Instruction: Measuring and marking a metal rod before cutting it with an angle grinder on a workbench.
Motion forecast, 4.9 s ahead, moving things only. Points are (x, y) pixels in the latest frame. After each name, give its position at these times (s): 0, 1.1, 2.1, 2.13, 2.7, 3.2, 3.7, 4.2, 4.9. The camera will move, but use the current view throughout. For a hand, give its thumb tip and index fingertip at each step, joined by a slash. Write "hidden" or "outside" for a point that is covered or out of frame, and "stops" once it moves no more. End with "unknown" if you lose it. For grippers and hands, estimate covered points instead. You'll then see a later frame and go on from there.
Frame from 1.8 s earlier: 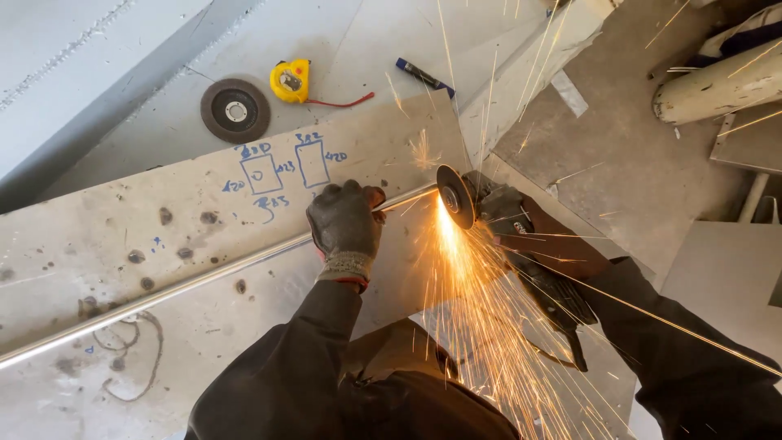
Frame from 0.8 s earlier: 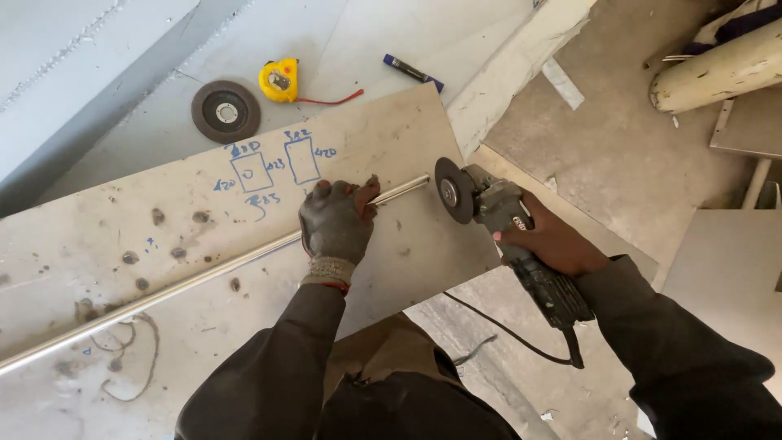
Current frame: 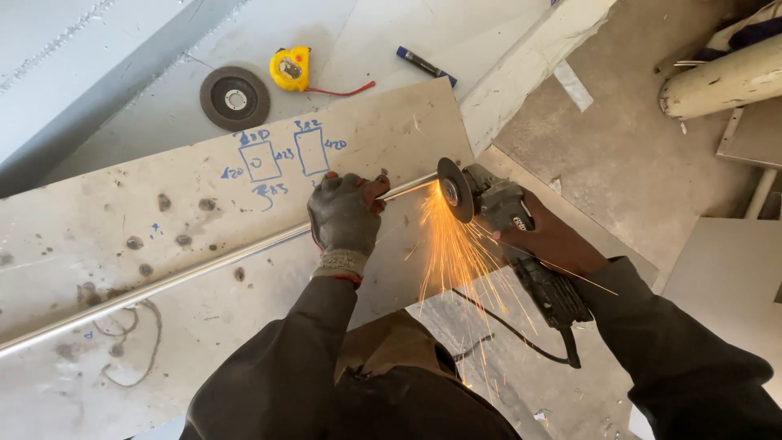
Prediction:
right hand: (486, 235)/(505, 186) (492, 227)/(511, 187) (485, 222)/(500, 183) (484, 221)/(499, 181) (486, 227)/(500, 183) (492, 222)/(505, 179) (501, 234)/(516, 181) (485, 218)/(501, 176) (488, 219)/(502, 185)

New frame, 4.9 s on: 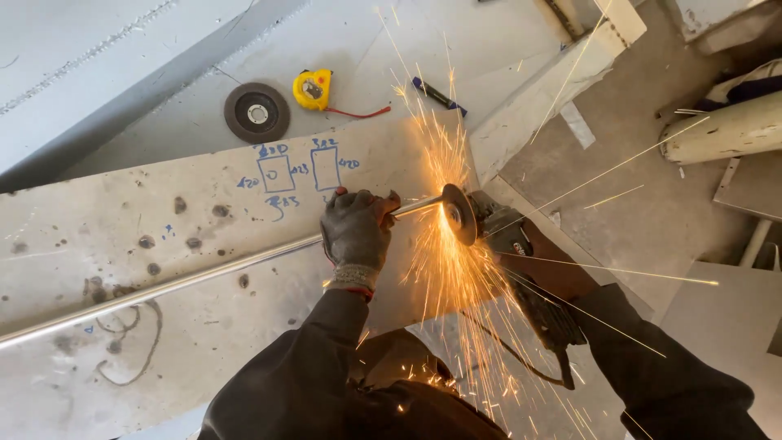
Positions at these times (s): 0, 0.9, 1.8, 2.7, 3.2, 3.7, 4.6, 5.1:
corded angle grinder: (516, 259) (513, 249) (521, 243) (517, 264) (514, 255) (512, 252) (523, 255) (517, 262)
right hand: (490, 248)/(505, 215) (489, 247)/(507, 203) (500, 241)/(513, 193) (496, 264)/(515, 216) (490, 254)/(508, 207) (488, 251)/(504, 205) (506, 257)/(523, 207) (501, 261)/(515, 212)

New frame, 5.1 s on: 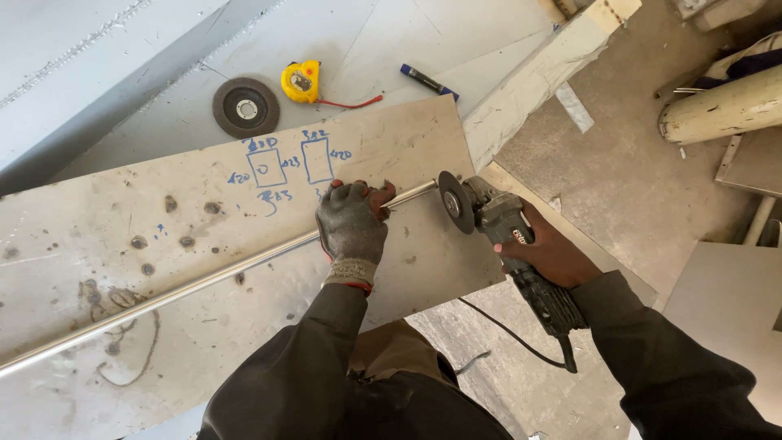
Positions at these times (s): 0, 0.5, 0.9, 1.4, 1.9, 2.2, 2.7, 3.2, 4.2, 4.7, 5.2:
corded angle grinder: (513, 247) (510, 246) (510, 240) (510, 235) (506, 228) (514, 240) (538, 241) (588, 243) (570, 230) (561, 232) (558, 230)
long shiny metal rod: (220, 275) (218, 275) (215, 276) (212, 278) (210, 276) (209, 272) (245, 264) (316, 246) (324, 236) (311, 244) (308, 241)
left hand: (389, 210)/(388, 197) (386, 209)/(384, 197) (384, 211)/(382, 195) (386, 214)/(386, 194) (392, 208)/(380, 198) (383, 198)/(377, 198) (410, 207)/(406, 187) (468, 197)/(466, 179) (474, 189)/(470, 177) (467, 196)/(461, 186) (464, 197)/(459, 189)
right hand: (497, 247)/(510, 197) (493, 244)/(504, 196) (483, 230)/(493, 198) (488, 230)/(498, 198) (481, 229)/(496, 180) (487, 247)/(505, 197) (529, 239)/(544, 192) (577, 242)/(590, 200) (559, 233)/(568, 189) (550, 237)/(562, 190) (547, 237)/(560, 189)

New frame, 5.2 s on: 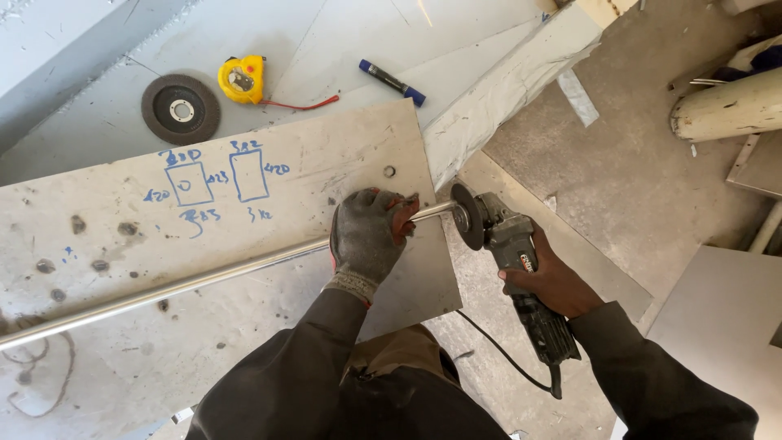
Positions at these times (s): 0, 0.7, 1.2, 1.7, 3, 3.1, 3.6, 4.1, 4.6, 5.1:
corded angle grinder: (518, 264) (517, 268) (514, 270) (531, 286) (515, 262) (516, 262) (514, 264) (512, 274) (515, 292) (525, 302)
long shiny metal rod: (227, 273) (228, 271) (231, 270) (235, 267) (229, 260) (228, 264) (228, 263) (235, 267) (248, 275) (269, 269)
right hand: (503, 273)/(526, 214) (500, 275)/(526, 217) (497, 279)/(521, 221) (515, 291)/(537, 235) (500, 272)/(527, 215) (499, 271)/(526, 213) (498, 275)/(524, 220) (494, 281)/(521, 224) (502, 296)/(524, 245) (510, 305)/(537, 246)

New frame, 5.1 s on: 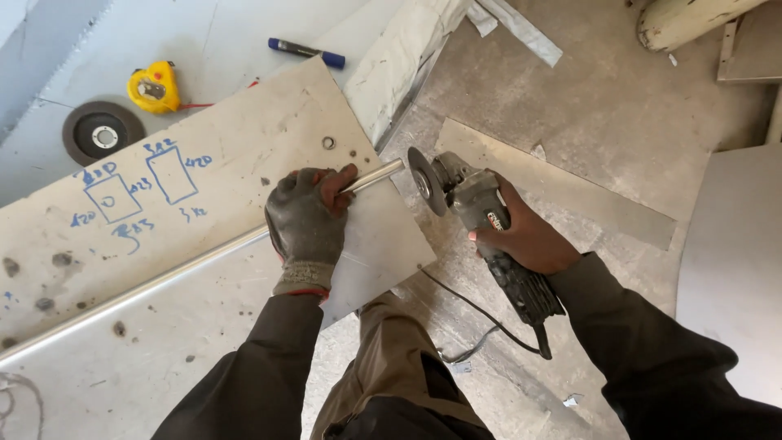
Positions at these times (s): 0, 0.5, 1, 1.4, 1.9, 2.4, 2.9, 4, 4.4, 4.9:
corded angle grinder: (489, 226) (477, 227) (470, 220) (469, 217) (470, 222) (469, 213) (468, 228) (471, 230) (489, 234) (474, 225)
long shiny metal rod: (203, 259) (204, 262) (196, 263) (197, 263) (197, 263) (195, 266) (190, 266) (190, 272) (203, 263) (202, 261)
left hand: (353, 190)/(350, 173) (344, 195)/(348, 176) (349, 189)/(338, 185) (348, 188)/(336, 186) (350, 189)/(337, 186) (349, 193)/(338, 190) (352, 190)/(337, 188) (347, 194)/(344, 185) (352, 198)/(347, 179) (348, 191)/(347, 179)
right hand: (469, 231)/(488, 165) (458, 236)/(480, 165) (455, 232)/(474, 164) (453, 228)/(473, 159) (456, 233)/(473, 169) (453, 224)/(473, 157) (449, 238)/(470, 170) (450, 241)/(469, 172) (472, 245)/(492, 176) (455, 233)/(476, 164)

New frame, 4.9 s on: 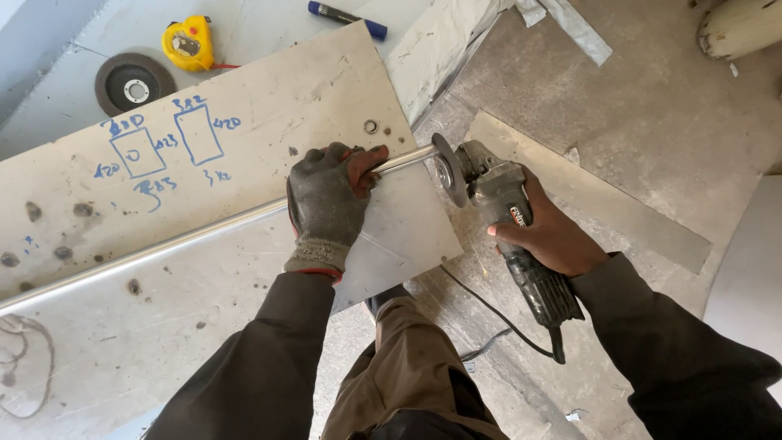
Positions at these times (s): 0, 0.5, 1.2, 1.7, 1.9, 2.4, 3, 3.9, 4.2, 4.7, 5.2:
corded angle grinder: (510, 221) (506, 218) (501, 210) (501, 217) (500, 213) (501, 232) (512, 223) (500, 213) (499, 208) (495, 217) (512, 225)
long shiny metal rod: (219, 227) (218, 229) (211, 232) (206, 232) (206, 232) (208, 231) (215, 224) (208, 226) (203, 227) (196, 232) (203, 230)
left hand: (377, 171)/(377, 158) (376, 169)/(364, 170) (375, 172)/(366, 166) (371, 172)/(369, 162) (371, 168)/(366, 161) (373, 175)/(370, 160) (372, 166)/(370, 153) (358, 167)/(370, 151) (365, 163)/(368, 153) (358, 167)/(373, 151) (368, 173)/(375, 152)
right hand: (489, 227)/(519, 155) (487, 231)/(510, 161) (484, 224)/(509, 151) (488, 231)/(510, 163) (485, 230)/(509, 156) (483, 236)/(510, 169) (501, 236)/(529, 166) (487, 224)/(507, 158) (484, 223)/(506, 155) (477, 226)/(491, 164) (495, 230)/(512, 159)

